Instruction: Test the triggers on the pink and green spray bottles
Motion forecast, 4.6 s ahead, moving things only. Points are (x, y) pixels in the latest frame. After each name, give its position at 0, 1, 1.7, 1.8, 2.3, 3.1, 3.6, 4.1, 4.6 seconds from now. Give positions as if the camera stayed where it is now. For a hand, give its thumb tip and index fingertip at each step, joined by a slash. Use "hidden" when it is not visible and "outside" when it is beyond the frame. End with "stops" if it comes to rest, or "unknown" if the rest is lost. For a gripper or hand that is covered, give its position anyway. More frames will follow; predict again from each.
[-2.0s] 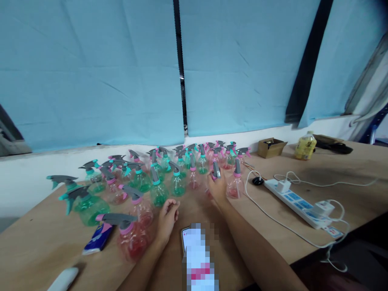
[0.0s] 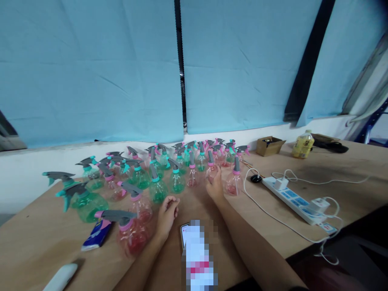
pink spray bottle: (235, 182) (236, 179) (219, 198) (219, 198) (210, 203) (201, 200) stops
right hand: (209, 178)/(216, 165) (232, 174)/(244, 163) (216, 185)/(213, 181) (214, 185)/(212, 181) (203, 193)/(199, 190) (194, 189)/(191, 188) stops

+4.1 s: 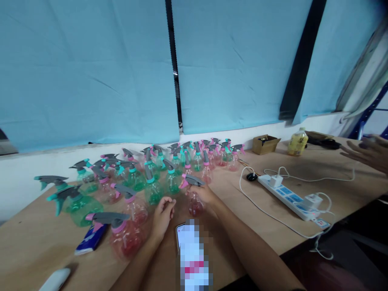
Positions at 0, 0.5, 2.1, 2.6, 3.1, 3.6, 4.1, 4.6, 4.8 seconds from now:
pink spray bottle: (196, 200) (196, 200) (227, 176) (225, 178) stops
pink spray bottle: (125, 237) (125, 237) (125, 237) (137, 234) (161, 211) (185, 196) (192, 202) (193, 201) (194, 199)
right hand: (189, 190)/(187, 189) (189, 191)/(185, 190) (223, 175)/(230, 165) (230, 173)/(240, 165) (195, 195)/(190, 187) (180, 190)/(178, 175) (179, 192)/(172, 186) (186, 191)/(180, 188) (188, 189)/(184, 188)

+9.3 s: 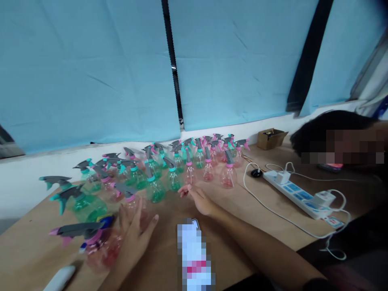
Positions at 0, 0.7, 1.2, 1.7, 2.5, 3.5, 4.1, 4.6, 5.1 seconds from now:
pink spray bottle: (133, 208) (186, 194) (190, 194) (190, 194) (190, 195) (170, 196) (139, 213) (128, 216) (128, 216)
left hand: (155, 215)/(142, 197) (184, 197)/(188, 197) (177, 198)/(178, 198) (176, 199)/(178, 199) (177, 199)/(179, 199) (179, 214)/(188, 212) (180, 206)/(184, 208) (159, 196)/(161, 198) (155, 195)/(156, 192)
right hand: (189, 185)/(179, 192) (177, 184)/(173, 174) (184, 185)/(180, 186) (183, 186)/(177, 185) (183, 186)/(177, 186) (172, 194)/(168, 193) (167, 205)/(160, 205) (178, 184)/(171, 192) (185, 179)/(178, 188)

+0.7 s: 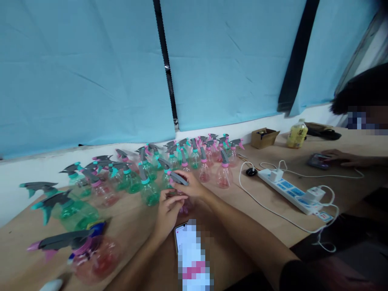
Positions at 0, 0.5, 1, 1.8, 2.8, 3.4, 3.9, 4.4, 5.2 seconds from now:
pink spray bottle: (182, 196) (186, 196) (186, 196) (186, 197) (165, 199) (133, 219) (121, 222) stops
left hand: (180, 200)/(184, 199) (172, 201)/(174, 200) (172, 202)/(174, 201) (173, 202)/(175, 202) (175, 217)/(184, 214) (176, 209)/(180, 211) (154, 200)/(156, 201) (150, 199)/(150, 196) (161, 195)/(144, 187)
right hand: (172, 186)/(168, 176) (179, 187)/(176, 188) (179, 188)/(172, 187) (179, 188)/(173, 188) (168, 197)/(163, 196) (163, 208)/(156, 209) (173, 186)/(166, 195) (181, 181)/(173, 190) (171, 187)/(167, 189)

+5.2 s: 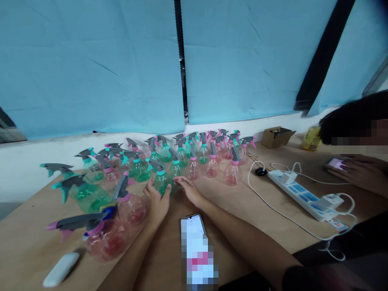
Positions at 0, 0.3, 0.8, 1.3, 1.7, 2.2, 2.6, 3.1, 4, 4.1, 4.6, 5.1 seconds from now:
green spray bottle: (161, 181) (174, 185) (187, 187) (188, 191) (188, 192) (188, 191) (188, 192) (188, 191) (176, 186) (173, 187) (163, 184) (154, 183)
left hand: (169, 185)/(153, 176) (172, 188)/(166, 179) (184, 195)/(180, 183) (179, 190)/(182, 189) (178, 192)/(179, 192) (178, 194)/(178, 197) (178, 194)/(177, 197) (177, 195)/(177, 196) (182, 199)/(186, 198) (182, 198)/(186, 199) (178, 194)/(180, 189) (173, 193)/(167, 181)
right hand: (179, 179)/(175, 181) (181, 181)/(181, 176) (180, 175)/(175, 168) (183, 180)/(173, 174) (183, 180)/(173, 176) (182, 180)/(174, 180) (183, 181)/(174, 181) (181, 180)/(173, 176) (178, 183)/(174, 173) (176, 184)/(174, 173) (177, 185)/(172, 180) (180, 181)/(181, 166)

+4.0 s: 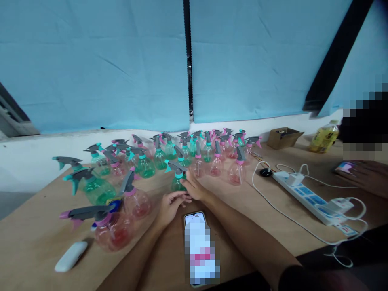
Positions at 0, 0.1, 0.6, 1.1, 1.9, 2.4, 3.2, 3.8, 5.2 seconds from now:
green spray bottle: (179, 183) (177, 183) (167, 180) (158, 179) stops
green spray bottle: (182, 165) (182, 165) (182, 165) (182, 165) (182, 165) (180, 174) (191, 187) (191, 189) (189, 191)
left hand: (186, 195)/(189, 195) (185, 194)/(189, 196) (182, 190)/(184, 186) (176, 189)/(171, 178) (181, 186)/(171, 175) (182, 187)/(173, 177) (182, 193)/(182, 192) stops
right hand: (182, 179)/(179, 170) (180, 181)/(178, 170) (181, 181)/(176, 177) (184, 178)/(185, 163) (185, 177)/(186, 163) (189, 175)/(187, 166) (187, 177)/(181, 169) (185, 179)/(182, 178) (184, 180)/(180, 181)

